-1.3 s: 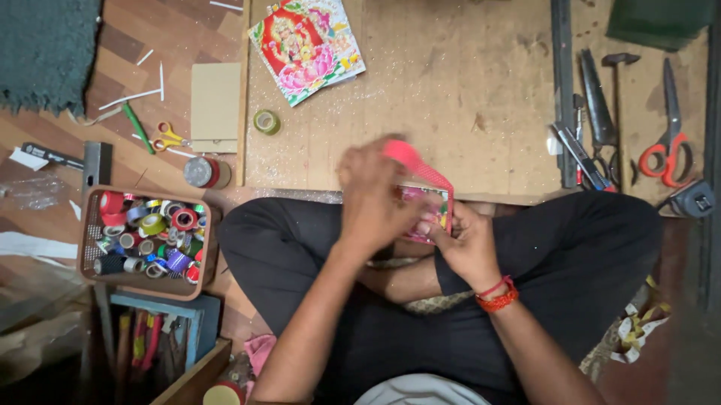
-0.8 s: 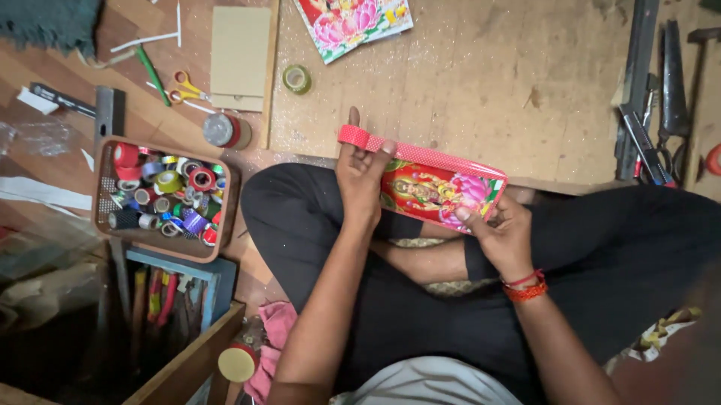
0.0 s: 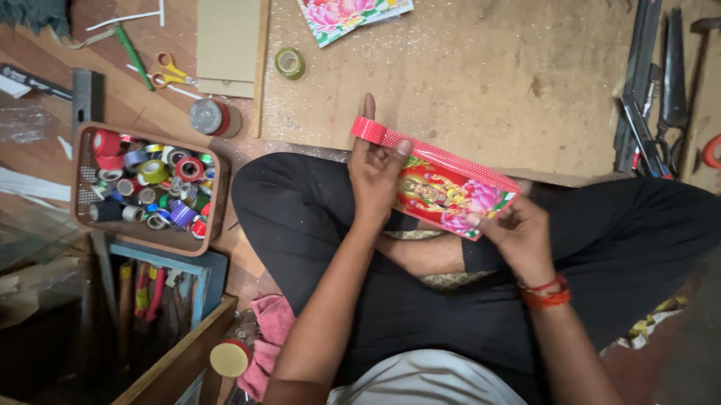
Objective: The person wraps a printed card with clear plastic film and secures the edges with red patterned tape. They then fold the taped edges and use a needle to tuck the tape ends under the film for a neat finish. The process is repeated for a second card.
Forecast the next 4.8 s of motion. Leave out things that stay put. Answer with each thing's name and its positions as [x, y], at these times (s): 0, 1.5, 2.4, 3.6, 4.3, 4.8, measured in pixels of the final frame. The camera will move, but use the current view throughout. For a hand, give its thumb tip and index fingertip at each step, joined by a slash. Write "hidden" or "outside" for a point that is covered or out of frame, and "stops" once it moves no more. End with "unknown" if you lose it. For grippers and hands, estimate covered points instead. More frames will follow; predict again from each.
red-edged deity picture card: [448, 194] [457, 204] [487, 143] [447, 156] [457, 157] [465, 167]
red polka-dot tape roll: [368, 130] [380, 134] [357, 97] [366, 122] [366, 125] [371, 123]
left hand: [407, 144]/[367, 103] [434, 163]/[377, 103] [409, 92]/[345, 66] [383, 129]/[367, 91] [407, 148]/[356, 94] [412, 152]/[363, 88]
right hand: [473, 214]/[478, 195] [464, 184]/[471, 183] [432, 153]/[425, 100] [422, 144]/[403, 113] [417, 144]/[406, 117] [494, 171]/[486, 150]

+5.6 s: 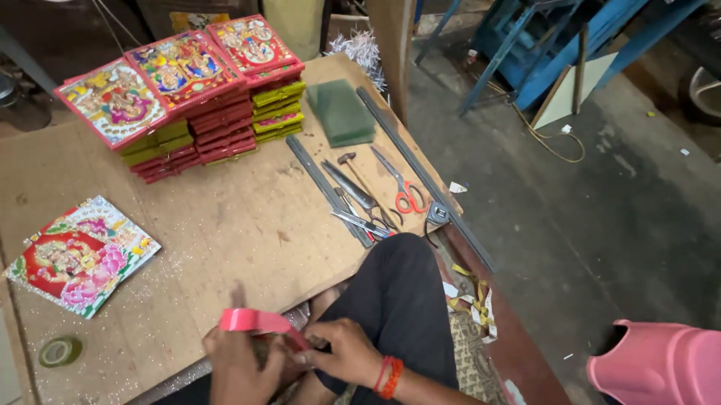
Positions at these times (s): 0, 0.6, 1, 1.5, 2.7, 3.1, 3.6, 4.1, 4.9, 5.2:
red-edged deity picture card: [297, 351] [278, 331] [275, 333] [274, 337] [274, 339] [275, 346] [258, 357] [267, 351] [243, 306] [247, 309]
red polka-dot tape roll: [239, 321] [195, 305] [192, 317] [190, 323] [196, 324] [190, 341] [189, 359] [188, 361] [156, 346] [166, 352]
left hand: [281, 341]/[231, 286] [213, 311]/[194, 291] [226, 309]/[189, 293] [224, 315]/[183, 296] [219, 318]/[186, 298] [238, 330]/[185, 314] [223, 336]/[179, 330] [225, 335]/[181, 329] [200, 315]/[131, 326] [210, 319]/[141, 326]
right hand: [302, 353]/[306, 342] [300, 326]/[297, 314] [297, 327]/[292, 314] [297, 330]/[292, 316] [249, 319]/[237, 303] [262, 320]/[271, 318] [264, 361]/[230, 341] [307, 339]/[282, 328] [314, 221]/[299, 212] [298, 215]/[294, 211]

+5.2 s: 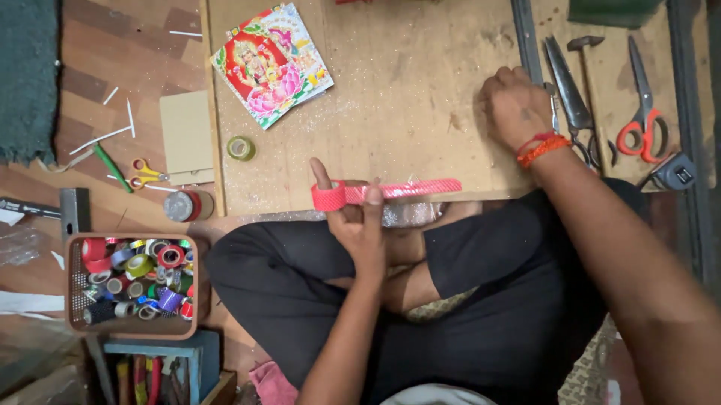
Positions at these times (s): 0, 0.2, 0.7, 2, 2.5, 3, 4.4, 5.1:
red-edged deity picture card: [410, 194] [410, 206] [397, 214] [384, 212] [403, 210] [399, 203] [396, 214] [379, 214]
red polka-dot tape roll: [329, 198] [328, 212] [330, 223] [333, 219] [329, 213] [329, 203] [322, 208] [323, 202]
left hand: [375, 187]/[313, 164] [380, 203]/[315, 178] [383, 219]/[320, 189] [386, 218]/[325, 185] [382, 208]/[322, 178] [377, 196]/[322, 170] [392, 211]/[308, 175] [385, 206]/[307, 169]
right hand: [487, 106]/[486, 98] [476, 99]/[480, 90] [429, 205]/[434, 182] [407, 210]/[414, 197] [446, 170]/[455, 157] [424, 201]/[419, 186] [425, 124]/[416, 111] [364, 190]/[361, 177]

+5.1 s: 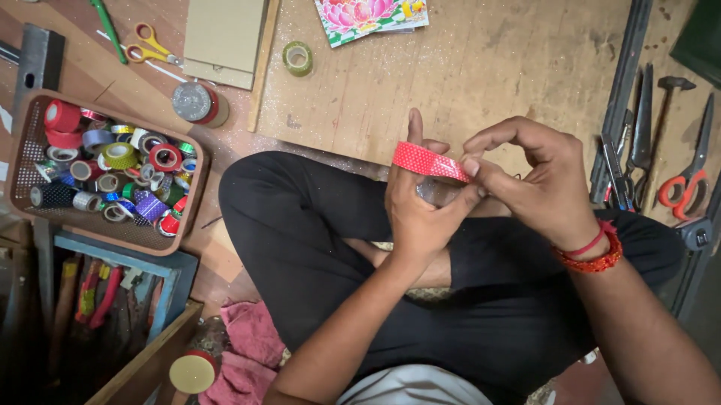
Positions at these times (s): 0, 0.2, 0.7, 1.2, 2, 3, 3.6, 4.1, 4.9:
red-edged deity picture card: [479, 194] [480, 192] [479, 184] [476, 189] [473, 190] [482, 190] [487, 198] [508, 197] [512, 201]
red polka-dot tape roll: [413, 159] [412, 160] [410, 160] [406, 160] [407, 157] [400, 161] [421, 188] [428, 199] [429, 191]
thin silver needle: [465, 161] [473, 160] [480, 159] [487, 157] [470, 160] [477, 149] stops
left hand: [483, 187]/[412, 115] [488, 187]/[408, 116] [475, 184]/[406, 116] [484, 182]/[403, 115] [480, 186]/[406, 112] [470, 187]/[421, 129] [468, 189]/[449, 146] [458, 180]/[442, 147] [466, 208]/[454, 152]
right hand: [473, 162]/[474, 146] [475, 158]/[479, 139] [457, 169]/[457, 153] [480, 164]/[480, 148] [466, 167]/[469, 156] [493, 196]/[496, 181] [505, 210]/[491, 181] [504, 197]/[524, 173] [516, 225]/[539, 212]

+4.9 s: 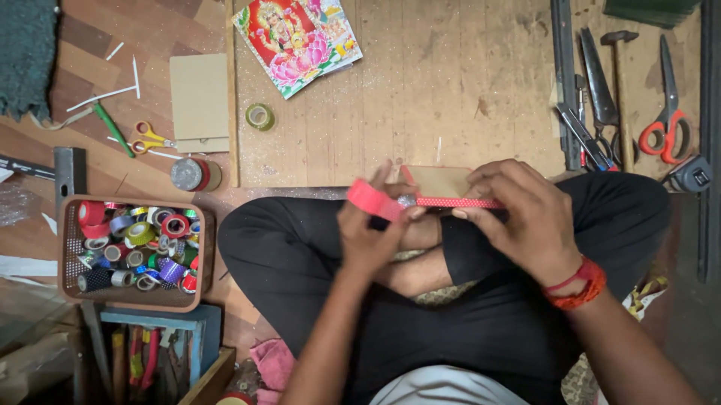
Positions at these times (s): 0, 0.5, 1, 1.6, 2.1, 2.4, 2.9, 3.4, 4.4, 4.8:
red-edged deity picture card: [453, 189] [462, 180] [463, 182] [457, 187] [455, 195] [451, 199] [451, 200] [448, 191] [460, 142] [471, 162]
red polka-dot tape roll: [372, 199] [334, 164] [329, 156] stops
left hand: [418, 205]/[387, 160] [370, 188]/[353, 150] [434, 202]/[440, 187] [432, 213]/[443, 190] [438, 242]/[460, 228] [435, 251]/[452, 240] [433, 249]/[448, 237] [436, 238]/[458, 221] [440, 146]/[419, 114] [433, 166]/[434, 154]
right hand: [464, 209]/[478, 192] [465, 208]/[481, 149] [460, 210]/[488, 159] [469, 212]/[499, 197] [482, 232]/[489, 204] [480, 236]/[479, 211] [479, 249]/[476, 236] [484, 234]/[474, 218] [473, 144]/[469, 128] [480, 161]/[503, 150]

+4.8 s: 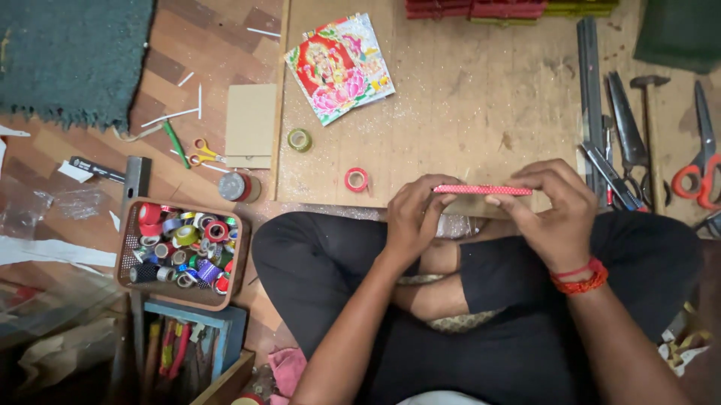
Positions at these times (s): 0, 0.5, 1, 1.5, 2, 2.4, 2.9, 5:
red-edged deity picture card: [482, 194] [488, 196] [427, 177] outside outside stops
plain cardboard rectangle: [250, 120] [250, 120] [250, 120] [250, 120] [250, 120] [250, 108] [292, 55] [447, 161]
left hand: [449, 195]/[450, 184] [439, 199]/[462, 180] [389, 173]/[377, 155] outside [255, 31]/[240, 20] [281, 113]/[238, 84] [303, 103]/[279, 44] [308, 68]/[267, 35]
right hand: [493, 193]/[516, 185] [493, 191]/[520, 184] [500, 192]/[523, 161] [501, 188]/[507, 174] [500, 171]/[502, 155] [474, 163]/[469, 149] [488, 155]/[490, 152] [667, 134]/[676, 116]

